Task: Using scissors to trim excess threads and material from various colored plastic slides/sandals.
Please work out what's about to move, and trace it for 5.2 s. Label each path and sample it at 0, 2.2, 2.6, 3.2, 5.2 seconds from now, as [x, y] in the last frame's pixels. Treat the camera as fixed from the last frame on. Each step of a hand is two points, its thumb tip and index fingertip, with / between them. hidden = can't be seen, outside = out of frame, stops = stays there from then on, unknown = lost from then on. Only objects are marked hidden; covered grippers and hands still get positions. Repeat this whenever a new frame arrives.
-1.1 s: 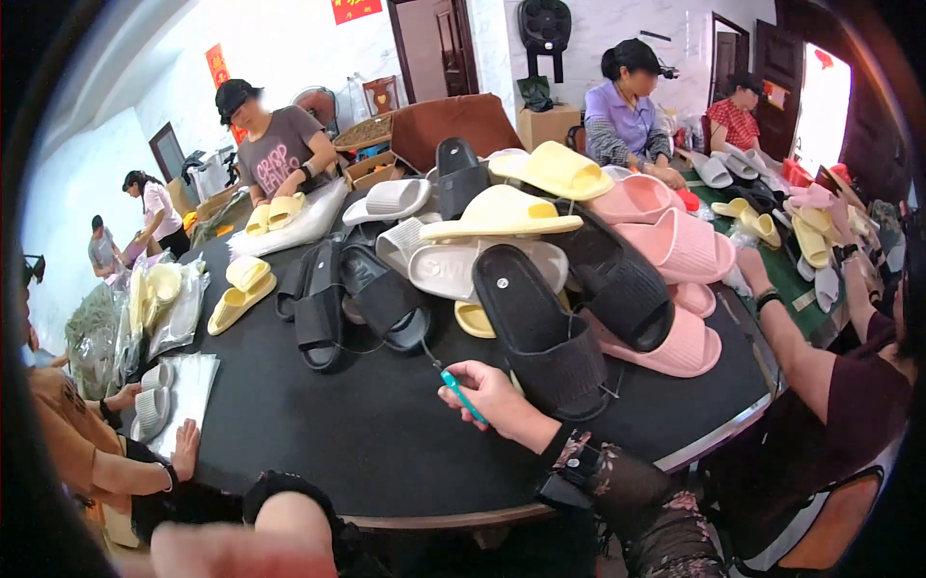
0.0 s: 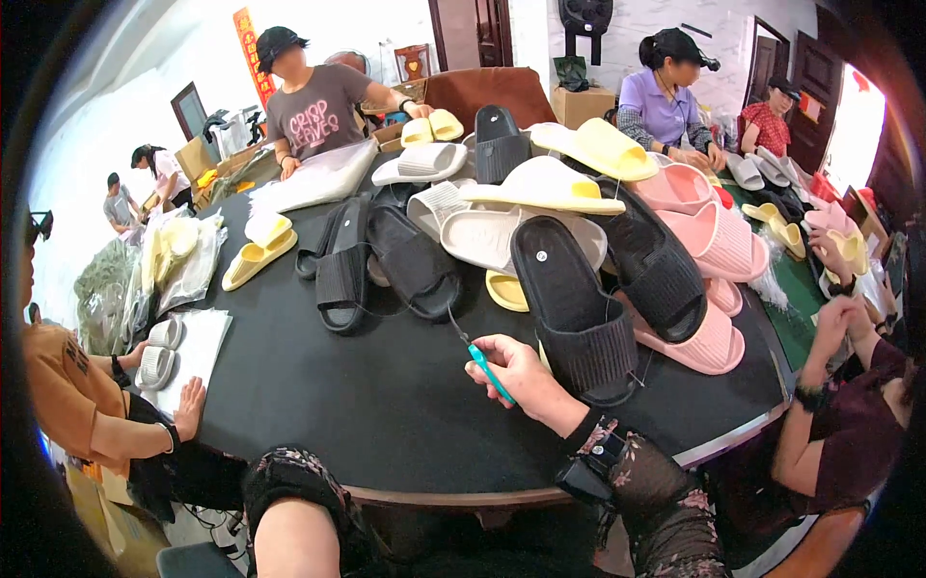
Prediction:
black slide with size sticker: [573, 308] [573, 308] [573, 308] [580, 314] [594, 329]
right hand: [466, 368]/[471, 349] [469, 368]/[474, 351] [465, 363]/[469, 346] [465, 354]/[458, 336] [477, 364]/[481, 350]

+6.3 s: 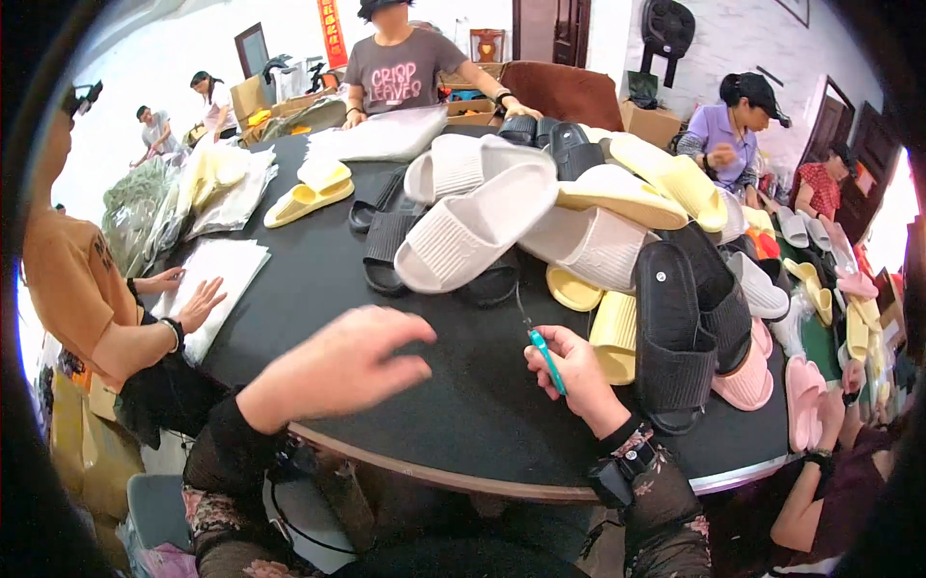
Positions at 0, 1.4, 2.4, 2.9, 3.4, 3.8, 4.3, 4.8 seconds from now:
pair of light grey slides: [475, 210] [501, 201] [462, 203] [429, 206] [412, 223] [408, 225] [347, 245] [401, 336]
left hand: [417, 372]/[421, 336] [469, 214]/[476, 193] [449, 219]/[431, 204] [388, 219]/[388, 199] [349, 233]/[357, 222] [346, 239]/[350, 228] [350, 220]/[332, 230] [385, 320]/[375, 335]

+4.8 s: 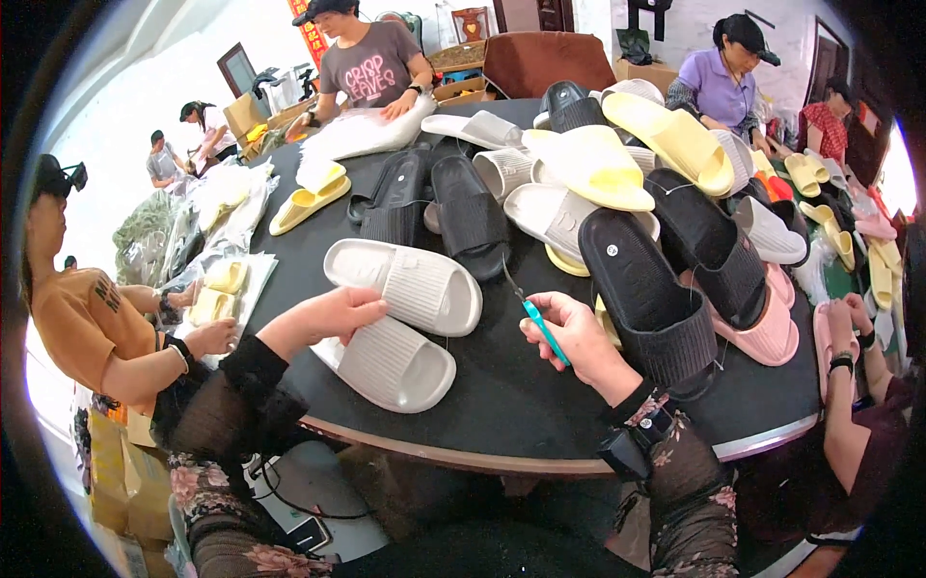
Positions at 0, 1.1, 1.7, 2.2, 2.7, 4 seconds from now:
teal-handled scissors: [534, 315] [452, 367] [457, 348] [462, 339] [469, 340] [715, 419]
pair of light grey slides: [394, 321] [308, 314] [350, 324] [362, 328] [375, 339] [718, 231]
left hand: [387, 308]/[381, 323] [323, 378]/[270, 335] [384, 391]/[354, 342] [399, 398]/[378, 355] [408, 404]/[389, 362] [656, 312]/[684, 238]
right hand: [522, 322]/[525, 309] [457, 379]/[445, 328] [466, 362]/[457, 309] [472, 355]/[465, 303] [475, 353]/[469, 305] [698, 422]/[719, 388]

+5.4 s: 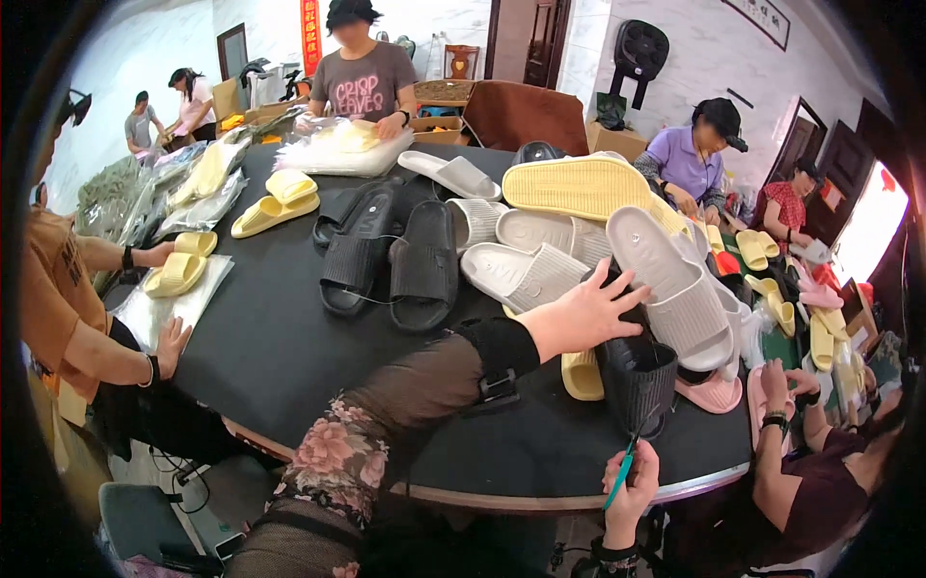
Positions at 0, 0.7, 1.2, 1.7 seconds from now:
teal-handled scissors: [625, 465] [616, 458] [621, 448] [496, 354]
pair of black slides: [391, 257] [390, 266] [374, 317] [386, 382]
left hand: [605, 329]/[645, 328] [399, 265]/[392, 230] [408, 282]/[384, 285] [407, 355]/[403, 357]
right hand: [611, 463]/[632, 441] [608, 457]/[629, 431] [598, 452]/[620, 408] [480, 364]/[486, 329]

